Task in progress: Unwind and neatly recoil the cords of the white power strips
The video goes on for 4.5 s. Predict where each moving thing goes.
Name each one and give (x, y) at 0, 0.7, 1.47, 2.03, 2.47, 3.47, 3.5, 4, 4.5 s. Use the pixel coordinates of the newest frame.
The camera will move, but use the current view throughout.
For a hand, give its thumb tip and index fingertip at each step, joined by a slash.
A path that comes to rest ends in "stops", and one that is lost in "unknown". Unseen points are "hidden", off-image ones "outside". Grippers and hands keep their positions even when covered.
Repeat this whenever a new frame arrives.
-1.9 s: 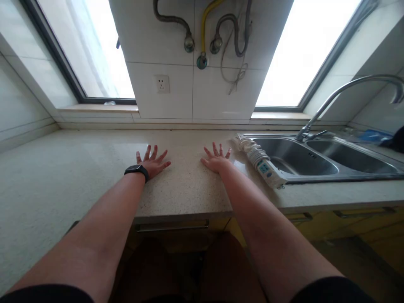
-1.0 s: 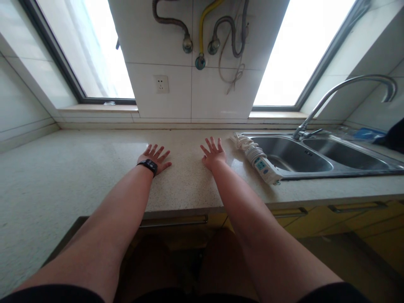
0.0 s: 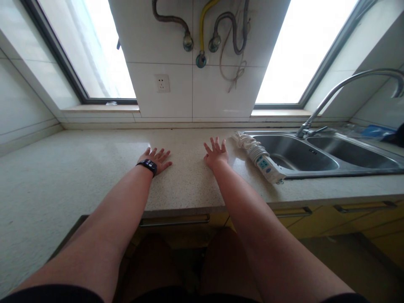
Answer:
white power strip with teal sockets and cord: (263, 161) (263, 161) (263, 161) (261, 157) (267, 158) (214, 135) (213, 134) (205, 138) (204, 138)
left hand: (172, 163)/(169, 151) (163, 158)/(164, 149) (154, 154)/(158, 154) (154, 155)/(158, 157) (154, 156)/(158, 158) (156, 157)/(159, 157) (156, 157)/(160, 157) (197, 141)/(199, 139) (193, 147)/(196, 151)
right hand: (207, 155)/(206, 144) (211, 156)/(212, 153) (229, 146)/(226, 143) (254, 160)/(273, 157) (263, 161)/(277, 164) (213, 133)/(211, 135) (212, 133)/(210, 135) (202, 141)/(204, 138) (202, 140)/(205, 139)

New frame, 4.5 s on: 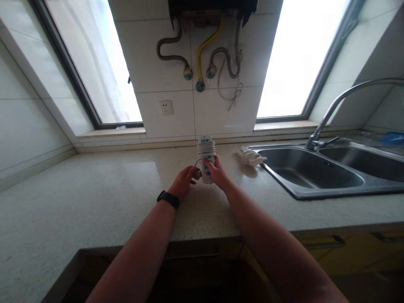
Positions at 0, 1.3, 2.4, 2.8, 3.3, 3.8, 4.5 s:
white power strip with teal sockets and cord: (206, 158) (204, 162) (194, 162) (197, 160) (202, 156) (201, 158) (192, 162)
left hand: (196, 168)/(199, 172) (195, 169)/(194, 182) (194, 167)/(192, 183) (195, 168)/(195, 180) (196, 168)/(197, 175) stops
right hand: (205, 160)/(207, 158) (201, 165)/(205, 163) (195, 173)/(202, 166) (198, 169)/(205, 162) (203, 165)/(210, 158) (203, 168)/(209, 157) (199, 171)/(197, 156)

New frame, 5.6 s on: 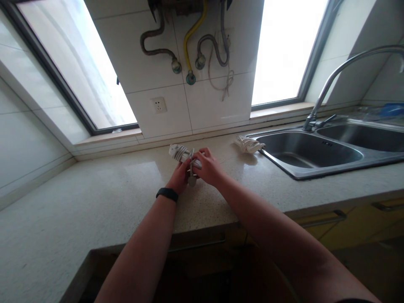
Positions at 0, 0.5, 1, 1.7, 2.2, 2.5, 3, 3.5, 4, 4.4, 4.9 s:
white power strip with teal sockets and cord: (185, 157) (190, 163) (195, 168) (199, 169) (200, 165) (199, 165) (201, 167) (206, 165) stops
left hand: (190, 159)/(193, 156) (185, 156)/(197, 154) (193, 162)/(202, 163) (192, 164)/(199, 166) (190, 163)/(197, 164) (188, 159)/(196, 162) (191, 161)/(193, 163) (195, 164)/(196, 164) (195, 163)/(194, 164) (193, 162)/(195, 165) (195, 163)/(191, 167)
right hand: (194, 167)/(193, 159) (200, 154)/(194, 152) (200, 161)/(196, 158) (201, 156)/(204, 155) (205, 153)/(207, 153) (205, 155)/(208, 156) (205, 159)/(205, 161) (211, 160)/(207, 161) (212, 159)/(207, 162) (211, 158)/(207, 161) (206, 154)/(204, 162)

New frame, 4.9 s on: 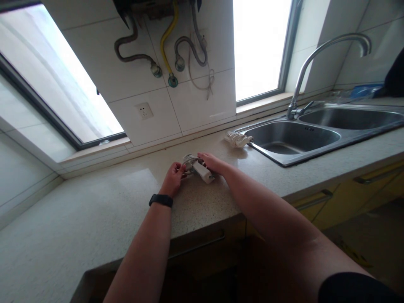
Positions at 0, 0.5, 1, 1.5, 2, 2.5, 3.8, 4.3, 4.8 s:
white power strip with teal sockets and cord: (198, 167) (197, 169) (198, 169) (190, 170) (189, 171) (189, 171) (189, 166) (189, 163) (194, 157)
left hand: (186, 165)/(183, 169) (193, 171)/(183, 170) (194, 172)/(183, 169) (181, 164)/(176, 168) (177, 161)/(180, 162) (188, 167)/(183, 157) (191, 177)/(180, 169) (190, 170)/(182, 166) (186, 166)/(192, 166)
right hand: (197, 154)/(196, 162) (195, 157)/(197, 160) (195, 157)/(197, 160) (194, 160)/(190, 159) (195, 159)/(193, 162) (193, 163)/(191, 161) (200, 150)/(203, 149) (200, 151)/(202, 149) (209, 143)/(211, 142)

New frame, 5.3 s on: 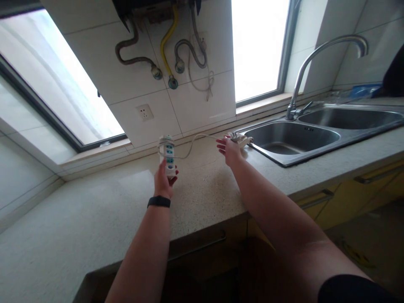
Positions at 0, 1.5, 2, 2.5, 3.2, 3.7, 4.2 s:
white power strip with teal sockets and cord: (168, 157) (212, 177) (204, 171) (170, 158) (208, 177) (194, 166) (164, 157)
left hand: (167, 160)/(171, 162) (194, 187)/(201, 184) (194, 175)/(196, 179) (166, 160)/(173, 163) (196, 184)/(200, 184) (191, 175)/(187, 164) (168, 164)/(159, 161)

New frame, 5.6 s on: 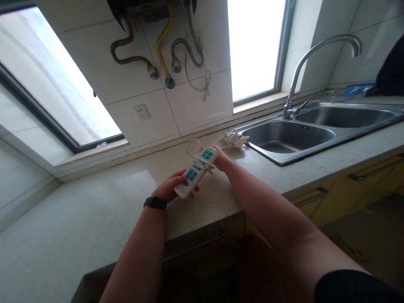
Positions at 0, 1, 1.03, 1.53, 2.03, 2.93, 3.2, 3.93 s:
white power strip with teal sockets and cord: (196, 172) (156, 159) (157, 160) (186, 177) (196, 191) (163, 163) (172, 167) (168, 165)
left hand: (187, 176)/(195, 172) (157, 167)/(162, 158) (157, 167)/(163, 158) (182, 173)/(189, 175) (192, 190)/(197, 189) (160, 160)/(169, 161) (167, 164)/(178, 163) (169, 162)/(171, 165)

